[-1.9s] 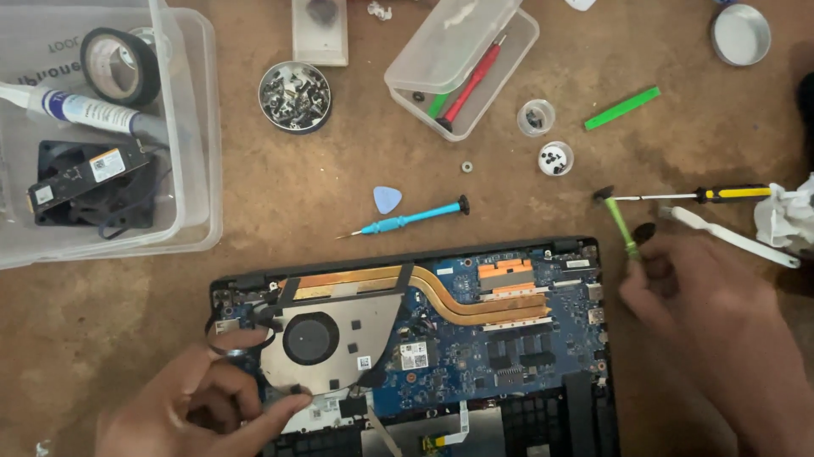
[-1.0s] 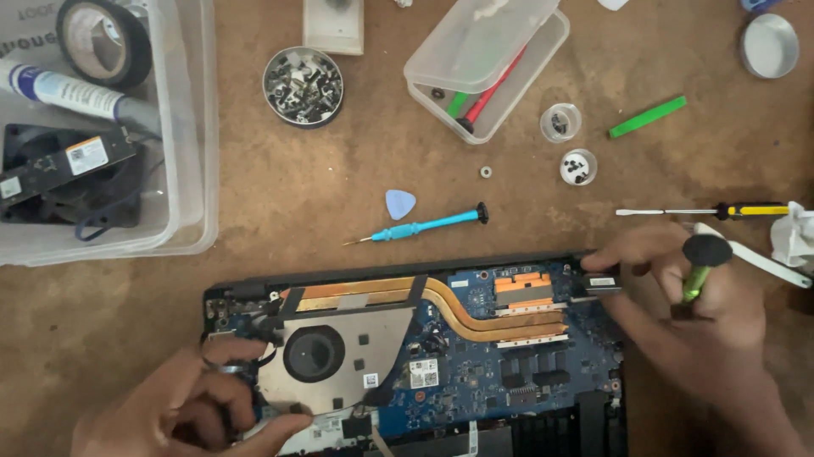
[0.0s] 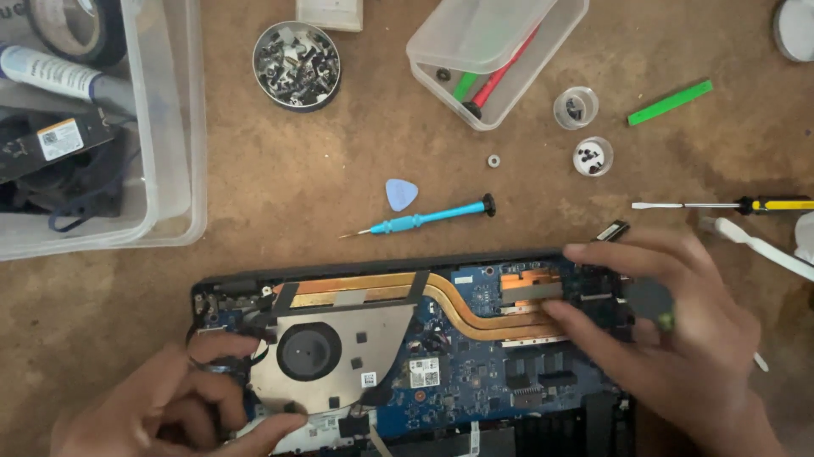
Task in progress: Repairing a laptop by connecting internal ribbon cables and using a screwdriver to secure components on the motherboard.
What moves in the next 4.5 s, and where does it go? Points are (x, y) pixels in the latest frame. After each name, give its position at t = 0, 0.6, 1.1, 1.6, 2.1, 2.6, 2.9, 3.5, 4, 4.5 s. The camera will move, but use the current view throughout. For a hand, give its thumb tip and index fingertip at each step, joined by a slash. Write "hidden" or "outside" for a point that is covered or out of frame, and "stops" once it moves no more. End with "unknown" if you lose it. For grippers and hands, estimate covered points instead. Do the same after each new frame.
green precision screwdriver with black cap: (658, 312) (623, 294) (650, 305) (677, 320) (666, 352) (702, 327) outside (742, 353) (702, 346) (675, 338)
black ribbon cable with white-labelled connector: (610, 234) (613, 240) (618, 245) (621, 277) stops
left hand: (292, 418)/(251, 343) (299, 416)/(248, 375) (308, 411)/(268, 353) (212, 403)/(247, 370) (220, 422)/(243, 376) (276, 414)/(265, 337) (271, 420)/(237, 370) (518, 436)/(531, 366) (525, 438)/(515, 350) (523, 443)/(508, 355)
right hand: (564, 289)/(583, 258) (543, 302)/(547, 280) (569, 284)/(567, 275) (593, 305)/(607, 260) (579, 340)/(583, 299) (620, 348)/(622, 297) outside (700, 349)/(790, 319) (715, 370)/(685, 320) (661, 356)/(624, 315)

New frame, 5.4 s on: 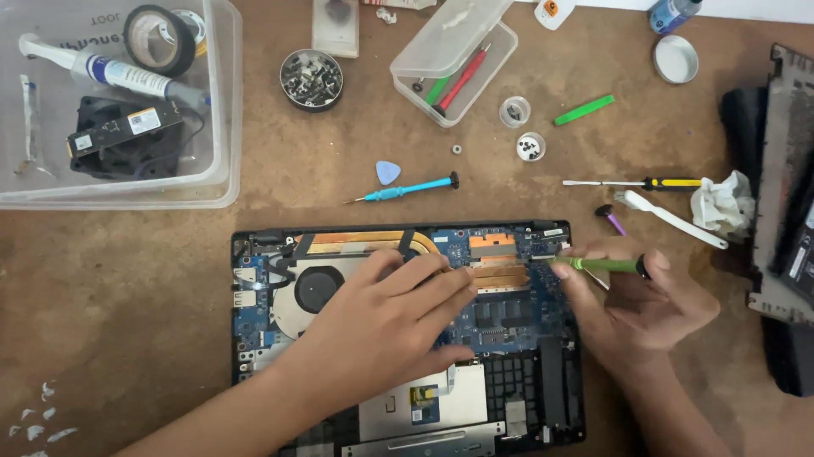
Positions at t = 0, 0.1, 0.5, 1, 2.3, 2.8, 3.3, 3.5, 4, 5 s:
green precision screwdriver with black cap: (599, 264) (591, 261) (596, 263) (588, 263) (597, 259) (597, 261) (602, 250) (600, 252) (604, 251) (631, 263)
left hand: (473, 355)/(465, 289) (473, 356)/(465, 287) (471, 353)/(467, 284) (473, 354)/(478, 293) (477, 354)/(476, 295) (478, 356)/(475, 296) (476, 350)/(474, 290) (476, 353)/(475, 292) (476, 351)/(474, 294) (488, 344)/(485, 294)
right hand: (561, 276)/(654, 255) (572, 273)/(650, 262) (567, 269)/(654, 256) (554, 274)/(644, 258) (561, 272)/(647, 248) (568, 278)/(660, 247) (568, 268)/(659, 241) (573, 271)/(663, 239) (571, 270)/(657, 243) (586, 275)/(716, 245)

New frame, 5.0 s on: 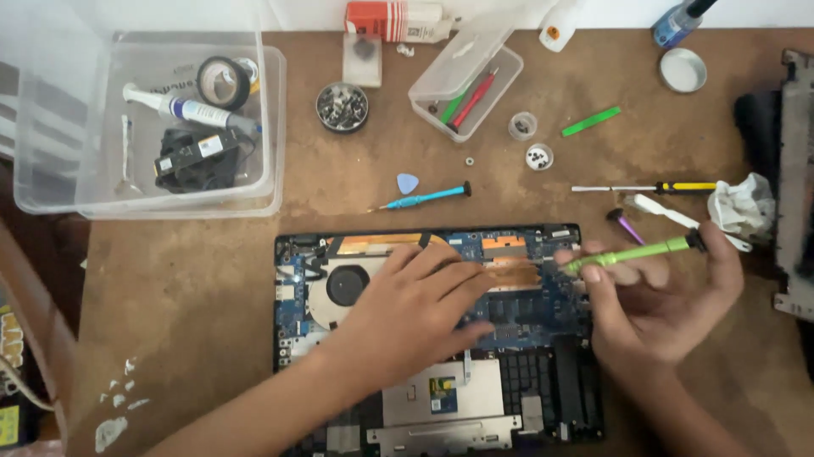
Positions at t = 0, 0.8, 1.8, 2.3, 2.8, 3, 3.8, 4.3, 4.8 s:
green precision screwdriver with black cap: (631, 254) (646, 276) (659, 256) (672, 261) (648, 267) (624, 275) (608, 277) (595, 293) (596, 298)
left hand: (497, 330)/(491, 283) (480, 258)/(477, 259) (480, 163)/(465, 172) (480, 170)/(468, 170) (442, 232)/(442, 229) (469, 315)/(469, 296) (464, 310)/(466, 298) stops
right hand: (591, 268)/(707, 233) (599, 283)/(735, 254) (616, 268)/(740, 234) (622, 273)/(760, 241) (603, 284)/(729, 250) (591, 290)/(690, 260) (577, 293)/(658, 268) (568, 311)/(637, 286) (570, 304)/(638, 295)

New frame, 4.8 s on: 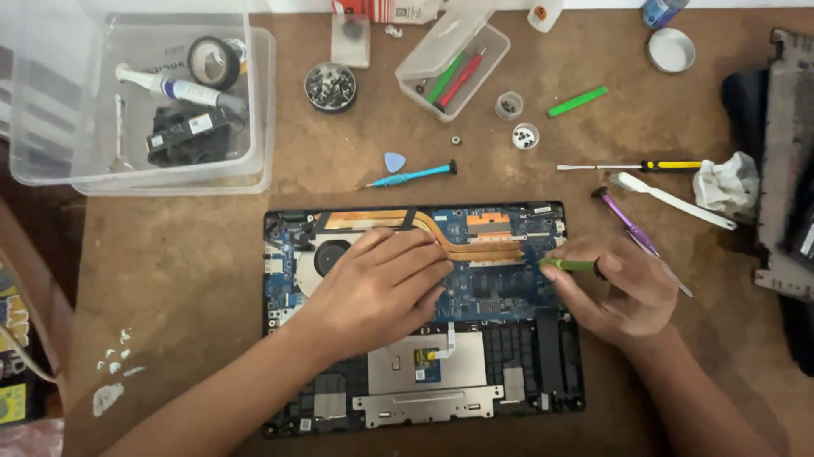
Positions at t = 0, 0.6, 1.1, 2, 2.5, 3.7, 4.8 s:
green precision screwdriver with black cap: (571, 265) (574, 259) (571, 260) (568, 255) (575, 249) (570, 252) (564, 259)
right hand: (549, 275)/(606, 257) (555, 274)/(611, 249) (558, 275)/(602, 246) (558, 271)/(602, 238) (545, 274)/(611, 232) (551, 271)/(604, 234) (552, 272)/(605, 243)

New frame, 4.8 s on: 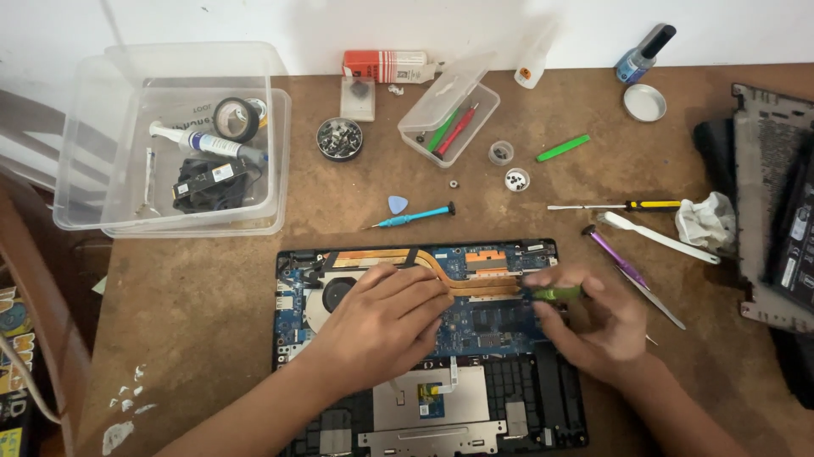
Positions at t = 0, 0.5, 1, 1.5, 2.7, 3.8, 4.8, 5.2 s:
green precision screwdriver with black cap: (557, 293) (560, 290) (563, 290) (564, 288) (569, 282) (594, 313) (615, 279) (528, 296)
left hand: (439, 312)/(451, 300) (438, 313)/(452, 299) (440, 313)/(452, 301) (440, 314)/(451, 300) (439, 313)/(451, 301) (515, 333)/(501, 332) (460, 186)/(457, 191) (432, 294)/(430, 296)
right hand: (547, 305)/(592, 278) (545, 308)/(592, 274) (552, 303)/(591, 278) (554, 299)/(591, 271) (553, 300)/(598, 264) (564, 334)/(672, 295) (586, 299)/(686, 259) (513, 314)/(564, 270)

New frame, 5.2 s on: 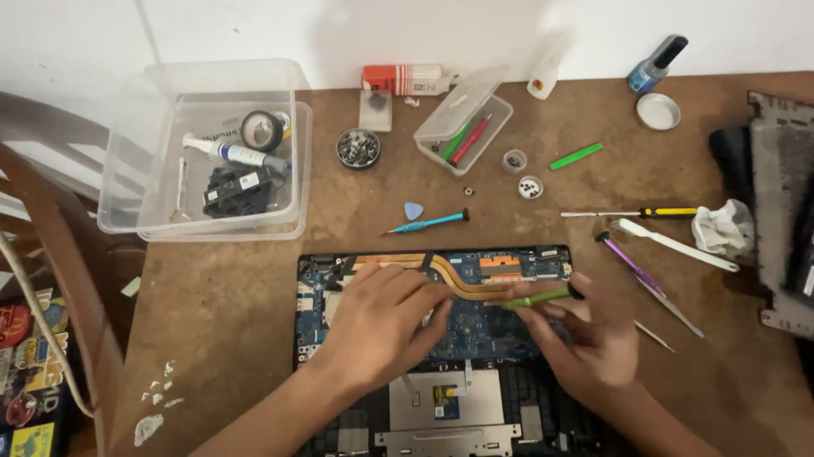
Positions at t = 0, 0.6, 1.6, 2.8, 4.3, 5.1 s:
green precision screwdriver with black cap: (541, 298) (528, 293) (508, 302) (504, 301) (505, 296) (510, 293)
left hand: (447, 295)/(445, 297) (430, 301)/(430, 305) (418, 295)/(428, 286) (413, 295)/(428, 286) (364, 328)/(354, 342) (375, 330)/(366, 341)
right hand: (526, 316)/(575, 272) (519, 315)/(554, 278) (485, 320)/(501, 287) (493, 314)/(505, 266) (510, 315)/(526, 278) (503, 308)/(505, 293)

